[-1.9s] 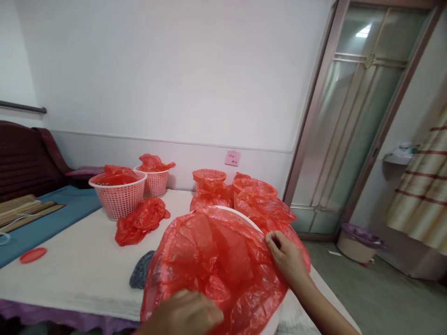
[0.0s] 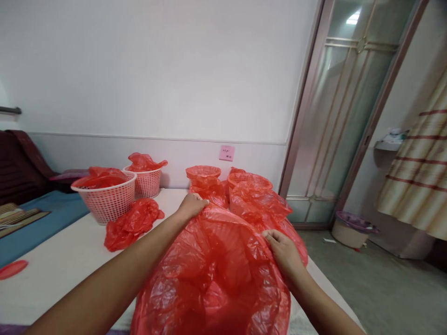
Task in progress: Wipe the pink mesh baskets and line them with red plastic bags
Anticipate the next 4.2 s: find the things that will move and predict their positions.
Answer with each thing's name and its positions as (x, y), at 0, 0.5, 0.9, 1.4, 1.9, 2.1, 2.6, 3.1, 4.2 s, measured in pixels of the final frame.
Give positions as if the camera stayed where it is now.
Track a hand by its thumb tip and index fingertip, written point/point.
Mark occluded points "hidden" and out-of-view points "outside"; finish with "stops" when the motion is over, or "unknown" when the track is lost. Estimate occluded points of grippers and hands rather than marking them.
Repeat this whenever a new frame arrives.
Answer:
pink mesh basket: (213, 279) (214, 277) (216, 275) (220, 272) (222, 272) (219, 273) (220, 273) (224, 267) (222, 272)
red plastic bag: (213, 275) (214, 273) (215, 270) (218, 265) (220, 263) (216, 262) (217, 257) (217, 255) (215, 250)

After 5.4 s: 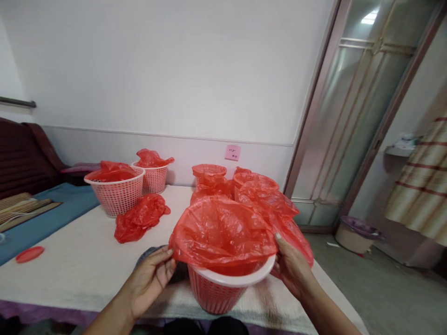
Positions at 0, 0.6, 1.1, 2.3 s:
left hand: (174, 254)/(172, 247) (182, 265)/(181, 252) (188, 274)/(187, 258) (211, 286)/(202, 277)
right hand: (271, 234)/(267, 238) (271, 253)/(270, 247) (263, 263)/(264, 251) (253, 306)/(236, 284)

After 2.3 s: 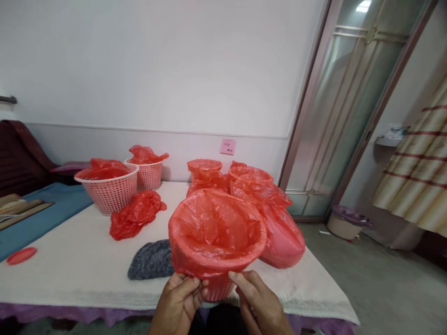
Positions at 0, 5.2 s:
red plastic bag: (217, 233) (215, 249)
right hand: (245, 292)/(228, 273) (211, 296)/(211, 289)

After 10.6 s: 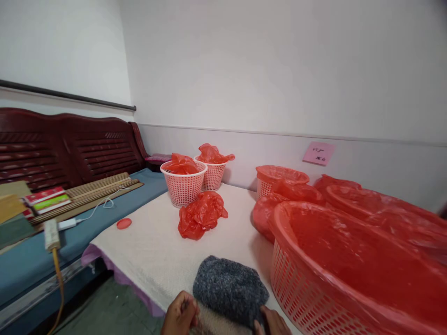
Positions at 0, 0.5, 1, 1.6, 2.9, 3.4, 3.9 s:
left hand: (199, 297)/(195, 310) (195, 246)/(196, 248) (200, 233)/(199, 226) (199, 233)/(195, 232) stops

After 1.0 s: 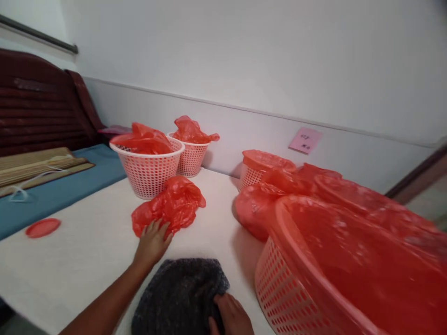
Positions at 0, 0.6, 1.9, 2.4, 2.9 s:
crumpled red plastic bag: (170, 207) (170, 210) (167, 214) stops
left hand: (170, 232)/(169, 222) (168, 233)/(164, 230) stops

